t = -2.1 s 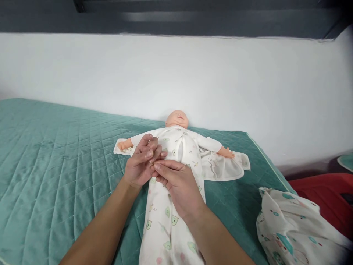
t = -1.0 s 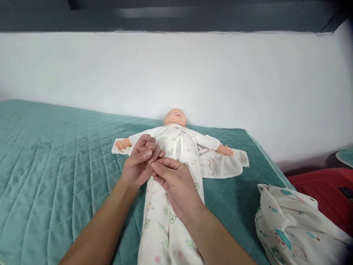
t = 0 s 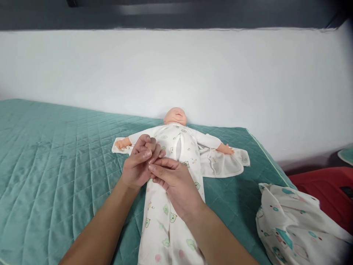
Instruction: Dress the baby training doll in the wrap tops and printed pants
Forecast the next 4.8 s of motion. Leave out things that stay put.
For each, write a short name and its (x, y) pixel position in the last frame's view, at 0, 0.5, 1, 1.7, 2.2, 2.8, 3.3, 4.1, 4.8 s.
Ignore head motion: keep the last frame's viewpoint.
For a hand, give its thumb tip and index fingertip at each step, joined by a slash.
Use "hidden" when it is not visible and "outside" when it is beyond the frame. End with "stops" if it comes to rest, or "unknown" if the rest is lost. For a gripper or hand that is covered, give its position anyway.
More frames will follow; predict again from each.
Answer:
white pants with green animal print: (170, 208) (170, 208) (170, 208) (170, 208) (170, 208) (175, 196) (175, 198) stops
left hand: (153, 151)/(148, 144) (145, 140)/(146, 139) (148, 143)/(148, 143) (146, 144)/(147, 145) (156, 122)/(158, 127) (176, 138)/(176, 130) (176, 144)/(177, 136) (178, 143)/(176, 145) (176, 140)/(172, 146)
right hand: (150, 164)/(151, 165) (160, 154)/(155, 163) (159, 156)/(153, 165) (155, 163)/(151, 167) (166, 155)/(167, 162) (181, 142)/(187, 128) (179, 149)/(186, 136) (181, 152)/(187, 147) (180, 150)/(187, 151)

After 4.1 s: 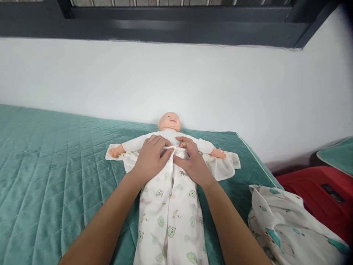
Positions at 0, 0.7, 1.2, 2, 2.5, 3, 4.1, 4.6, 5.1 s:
white pants with green animal print: (170, 205) (170, 205) (170, 210) (172, 217) (169, 196) (171, 204) (169, 215) (169, 225) (161, 263)
left hand: (171, 148)/(170, 150) (169, 145)/(166, 151) (146, 168)/(144, 179) (145, 183)/(148, 176) (148, 172)/(150, 167) (144, 205)/(152, 189) outside/(150, 224) outside/(152, 243) outside
right hand: (175, 157)/(180, 151) (173, 155)/(180, 156) (183, 150)/(193, 165) (199, 181)/(206, 199) (182, 187)/(189, 179) (191, 199)/(192, 199) outside/(176, 258) outside/(177, 262) unknown

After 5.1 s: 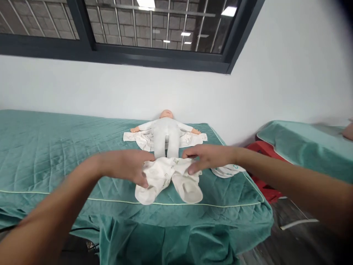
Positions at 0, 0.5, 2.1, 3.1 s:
baby training doll: (166, 130) (166, 130) (168, 132) (109, 126)
white pants with green animal print: (168, 177) (163, 161) (143, 179) (143, 179)
left hand: (144, 157)/(145, 151) (149, 119)/(143, 121) (163, 128)/(165, 132) (91, 127)/(92, 131)
right hand: (189, 172)/(190, 167) (173, 122)/(180, 125) (170, 116)/(180, 114) (141, 117)/(145, 123)

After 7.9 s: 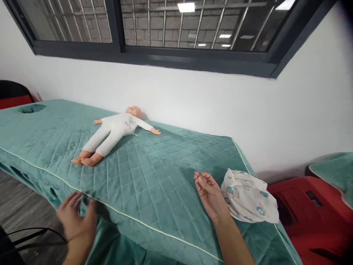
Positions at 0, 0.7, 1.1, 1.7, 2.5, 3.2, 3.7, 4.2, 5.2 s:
white wrap top with teal print: (248, 197) (248, 197) (248, 197) (206, 176) (176, 170) (207, 158) (190, 155) (187, 155) (178, 172)
left hand: (97, 194)/(86, 190) (190, 170)/(189, 177) (183, 162)/(184, 167) (182, 164)/(188, 165) (168, 153)/(170, 149) (167, 154)/(163, 153) (173, 156)/(174, 151) (171, 155)/(172, 152) (157, 153)/(163, 147)
right hand: (198, 179)/(202, 176) (203, 172)/(200, 171) (210, 183)/(207, 180) (219, 181)/(222, 187) (180, 159)/(183, 160) (228, 152)/(230, 149) (186, 171)/(180, 167) (206, 150)/(210, 144) (188, 163)/(188, 155)

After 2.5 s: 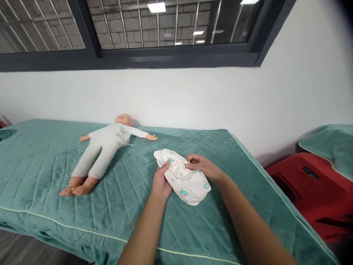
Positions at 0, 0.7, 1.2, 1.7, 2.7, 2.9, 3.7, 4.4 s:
white wrap top with teal print: (184, 177) (214, 159) (195, 159) (191, 160) (185, 180) (182, 179) (189, 186) (187, 185)
white pants with teal print: hidden hidden hidden hidden (208, 167) (209, 167) (217, 155) (250, 175)
left hand: (171, 160)/(172, 155) (171, 162)/(166, 162) (178, 164)/(178, 157) (176, 163)/(175, 158) (160, 163)/(165, 154) (154, 162)/(159, 153) (154, 160)/(158, 152) (152, 159)/(158, 151)
right hand: (186, 165)/(189, 164) (234, 148)/(235, 144) (198, 179)/(189, 176) (211, 150)/(213, 143) (196, 169)/(194, 159) (200, 166)/(203, 176) (207, 157)/(210, 153) (244, 176)/(249, 170)

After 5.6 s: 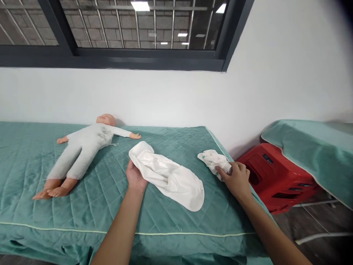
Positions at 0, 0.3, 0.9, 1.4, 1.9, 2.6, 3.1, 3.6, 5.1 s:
white wrap top with teal print: (168, 177) (167, 176) (167, 178) (165, 179) (165, 188) (162, 161) (163, 157) (166, 183) (164, 157)
left hand: (135, 155)/(141, 148) (135, 155)/(141, 149) (130, 160)/(136, 154) (136, 179)/(121, 169) (152, 167)/(156, 157) (123, 143)/(118, 145) (100, 143)/(96, 145) (144, 166)/(148, 164) (155, 139)/(149, 134)
right hand: (219, 166)/(227, 163) (215, 166)/(224, 160) (222, 167)/(232, 160) (189, 167)/(188, 165) (154, 169)/(151, 166) (194, 135)/(188, 130) (218, 137)/(206, 132) (180, 164)/(176, 155) (164, 141)/(171, 135)

